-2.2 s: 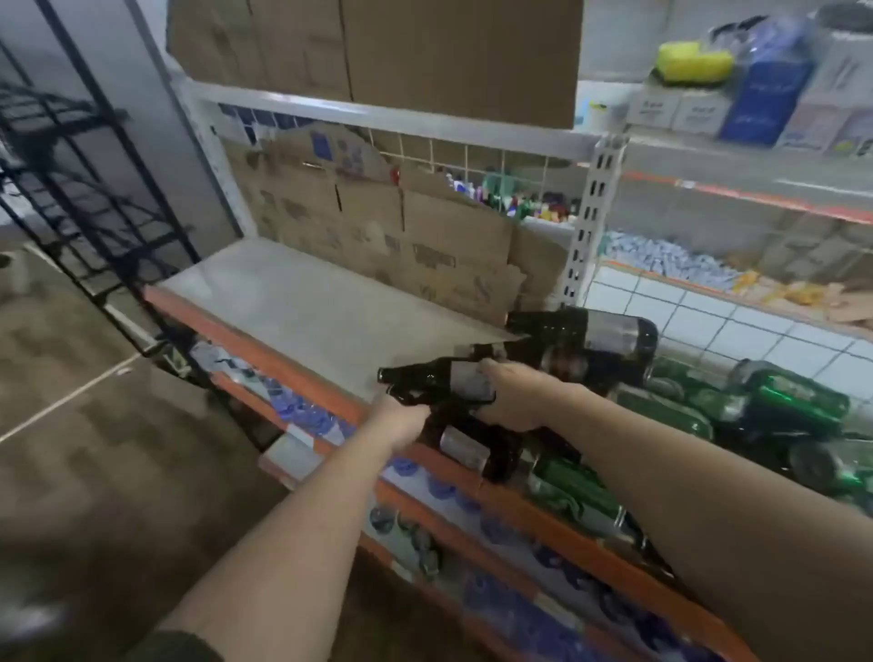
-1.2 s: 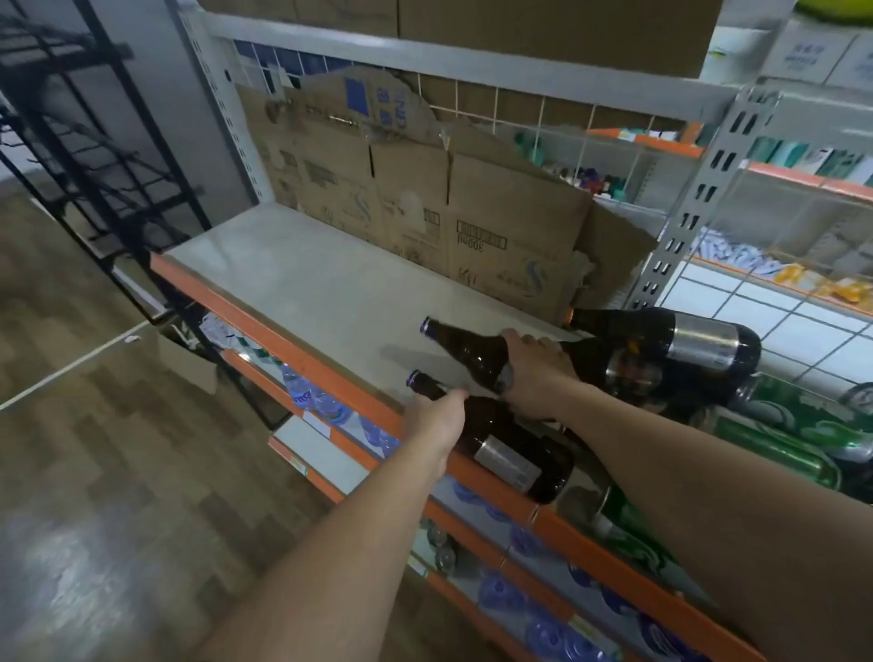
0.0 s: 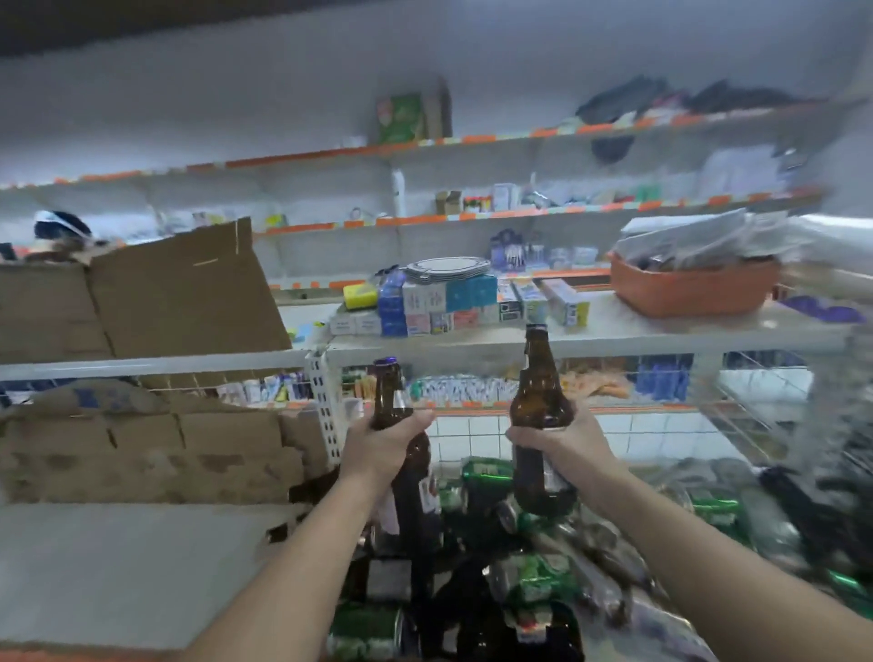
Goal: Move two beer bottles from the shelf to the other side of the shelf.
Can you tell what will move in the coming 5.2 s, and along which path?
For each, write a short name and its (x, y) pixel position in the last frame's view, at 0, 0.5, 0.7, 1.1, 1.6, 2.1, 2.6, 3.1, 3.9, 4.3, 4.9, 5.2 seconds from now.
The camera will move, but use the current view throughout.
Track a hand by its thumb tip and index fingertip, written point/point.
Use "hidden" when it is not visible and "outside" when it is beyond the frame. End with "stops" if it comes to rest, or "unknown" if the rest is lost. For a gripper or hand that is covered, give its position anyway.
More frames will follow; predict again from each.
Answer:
brown beer bottle with purple cap: (402, 471) (459, 468) (456, 429) (479, 429) (461, 399) (442, 448) (189, 526) outside outside outside outside outside
brown beer bottle with purple cap: (542, 430) (581, 455) (577, 478) (573, 471) (549, 454) (595, 434) (346, 462) outside outside outside outside (0, 468)
left hand: (434, 415)/(422, 430) (464, 403)/(453, 417) (455, 376)/(451, 398) (488, 391)/(478, 397) (490, 372)/(474, 381) (480, 459)/(463, 445) (235, 519)/(194, 513) outside outside outside outside outside
right hand: (504, 442)/(531, 414) (543, 469)/(566, 434) (540, 491)/(569, 458) (527, 476)/(565, 458) (502, 456)/(537, 436) (557, 455)/(581, 419) (304, 505)/(324, 448) outside outside outside outside outside/(4, 461)

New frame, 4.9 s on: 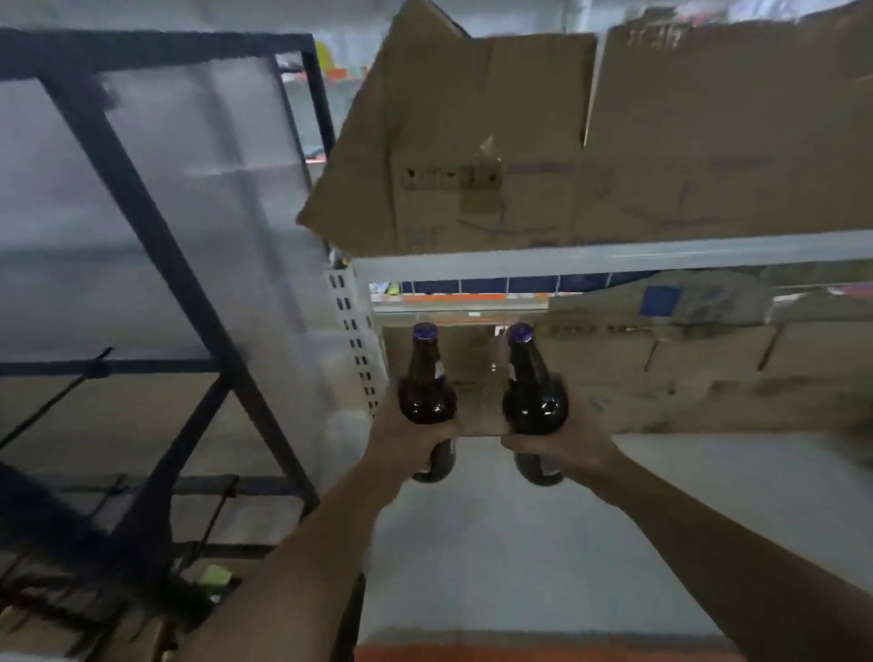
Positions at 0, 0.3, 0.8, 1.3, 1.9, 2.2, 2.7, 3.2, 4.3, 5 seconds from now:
brown beer bottle with purple cap: (428, 407) (435, 410) (429, 415) (438, 418) (434, 418) (433, 417) (430, 429) (430, 429) hidden hidden
brown beer bottle with purple cap: (533, 407) (534, 410) (508, 413) (490, 418) (485, 416) (482, 418) (481, 428) (481, 428) hidden hidden
left hand: (466, 435)/(436, 392) (469, 439)/(442, 396) (460, 441)/(433, 400) (458, 449)/(439, 408) (461, 452)/(429, 401) (457, 447)/(440, 406) (422, 419)/(417, 419) (525, 340)/(514, 303) unknown
right hand: (508, 450)/(528, 395) (505, 448)/(529, 399) (483, 447)/(501, 405) (467, 450)/(489, 413) (459, 452)/(488, 408) (471, 455)/(490, 418) (501, 414)/(497, 390) (642, 334)/(656, 322) unknown

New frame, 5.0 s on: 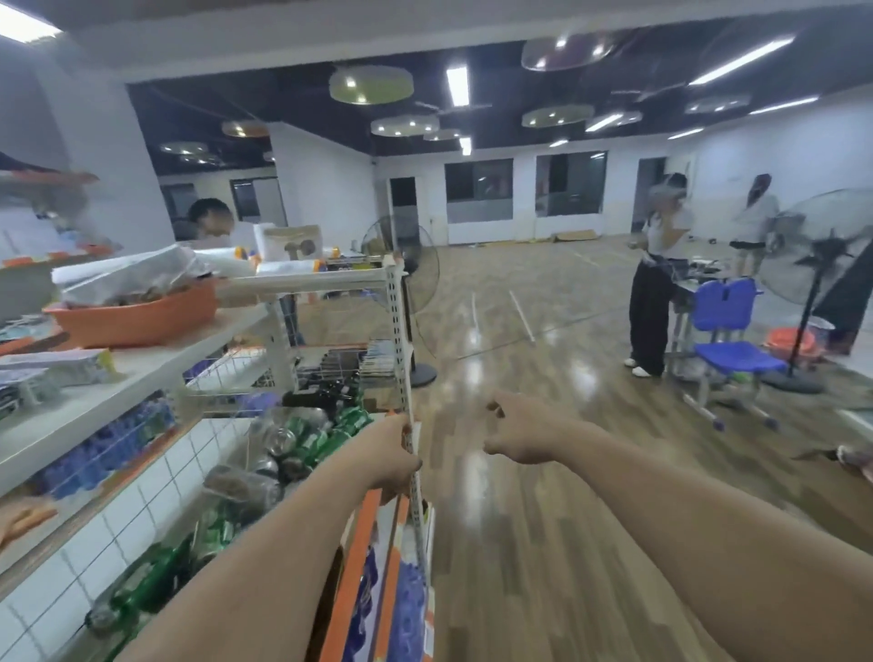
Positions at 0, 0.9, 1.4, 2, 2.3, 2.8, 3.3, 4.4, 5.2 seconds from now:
brown beer bottle with green cap: hidden hidden (334, 380) (332, 397) (329, 399) (312, 374) (287, 348) (290, 329) (240, 420)
brown beer bottle with green cap: hidden hidden (340, 368) (336, 385) (334, 386) (326, 384) (325, 336) (313, 322) (225, 385)
left hand: (417, 456)/(411, 430) (370, 353)/(358, 346) (329, 381)/(317, 375) (334, 408)/(320, 383) (332, 407)/(316, 385) (330, 378)/(306, 374) (283, 334)/(274, 352) (302, 328)/(280, 330) (242, 417)/(213, 431)
right hand: (484, 440)/(488, 401) (395, 350)/(389, 332) (349, 370)/(350, 358) (353, 382)/(320, 378) (349, 381)/(313, 379) (345, 390)/(311, 374) (316, 329)/(316, 337) (310, 326)/(305, 323) (243, 388)/(229, 383)

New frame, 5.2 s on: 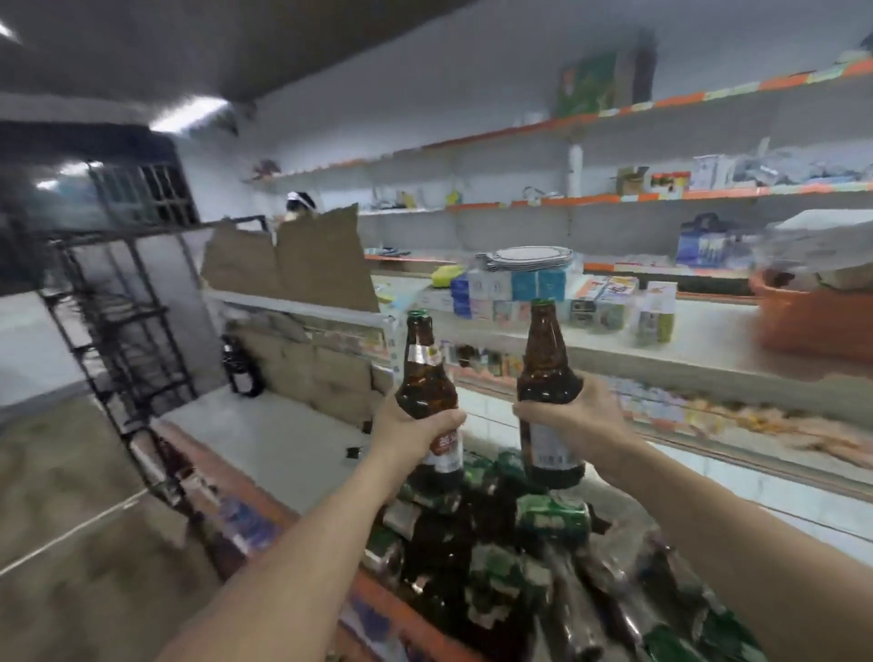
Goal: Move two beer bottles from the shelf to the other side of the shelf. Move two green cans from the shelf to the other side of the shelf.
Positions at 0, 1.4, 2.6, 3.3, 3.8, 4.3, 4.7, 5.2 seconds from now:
brown beer bottle with green cap: (428, 410) outside (153, 351) (200, 370) (212, 371) (209, 369) (157, 346) hidden
brown beer bottle with green cap: (548, 404) (102, 370) (182, 353) (217, 377) (224, 379) (215, 373) (192, 365) hidden
left hand: (463, 421)/(441, 402) (23, 400)/outside (160, 357)/(168, 351) (203, 385)/(203, 368) (210, 386)/(214, 375) (203, 383)/(215, 374) (178, 318)/(191, 307) (196, 343)/(217, 332)
right hand: (511, 412)/(523, 399) (66, 383)/(97, 365) (167, 356)/(199, 348) (208, 387)/(230, 380) (213, 394)/(234, 388) (203, 389)/(229, 383) (203, 347)/(228, 337) (178, 375)/(210, 357)

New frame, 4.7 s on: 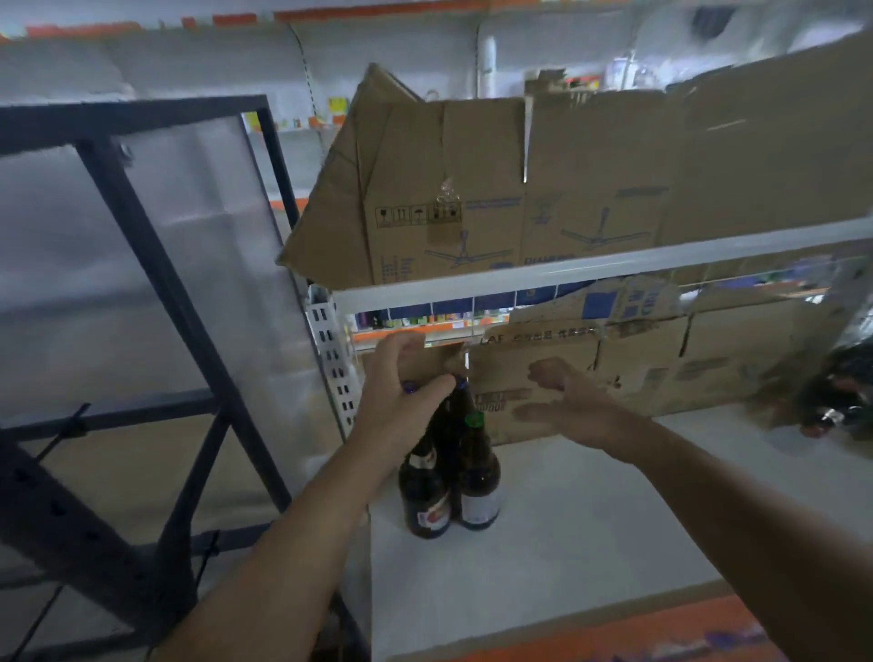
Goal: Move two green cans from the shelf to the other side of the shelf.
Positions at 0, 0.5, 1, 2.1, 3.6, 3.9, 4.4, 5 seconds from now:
left hand: (455, 377)/(431, 338) outside outside outside outside outside outside outside
right hand: (513, 417)/(525, 371) outside outside outside outside outside outside outside

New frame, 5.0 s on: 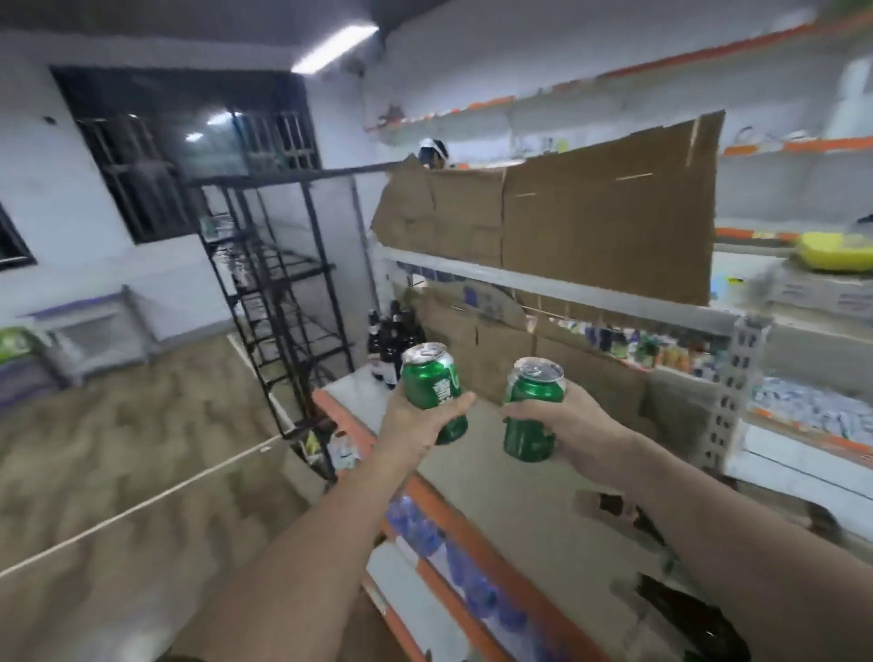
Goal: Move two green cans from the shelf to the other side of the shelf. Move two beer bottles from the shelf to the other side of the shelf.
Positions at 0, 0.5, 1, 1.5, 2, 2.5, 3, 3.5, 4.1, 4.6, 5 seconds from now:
green beer can: (434, 392) (274, 370) (368, 334) (429, 358) (445, 373) (451, 374) (414, 351) hidden hidden hidden hidden
green beer can: (532, 410) (369, 368) (424, 344) (455, 369) (454, 373) (458, 372) (427, 354) hidden hidden hidden hidden
left hand: (471, 406)/(451, 390) (303, 384)/(289, 363) (385, 352)/(382, 335) (436, 377)/(440, 362) (445, 394)/(456, 376) (450, 397)/(456, 386) (450, 331)/(457, 323) (510, 444)/(572, 440) outside outside outside
right hand: (496, 419)/(508, 391) (345, 372)/(373, 359) (417, 349)/(425, 343) (442, 380)/(469, 372) (442, 392)/(467, 379) (445, 392)/(479, 379) (461, 355)/(491, 340) (520, 536)/(606, 538) unknown

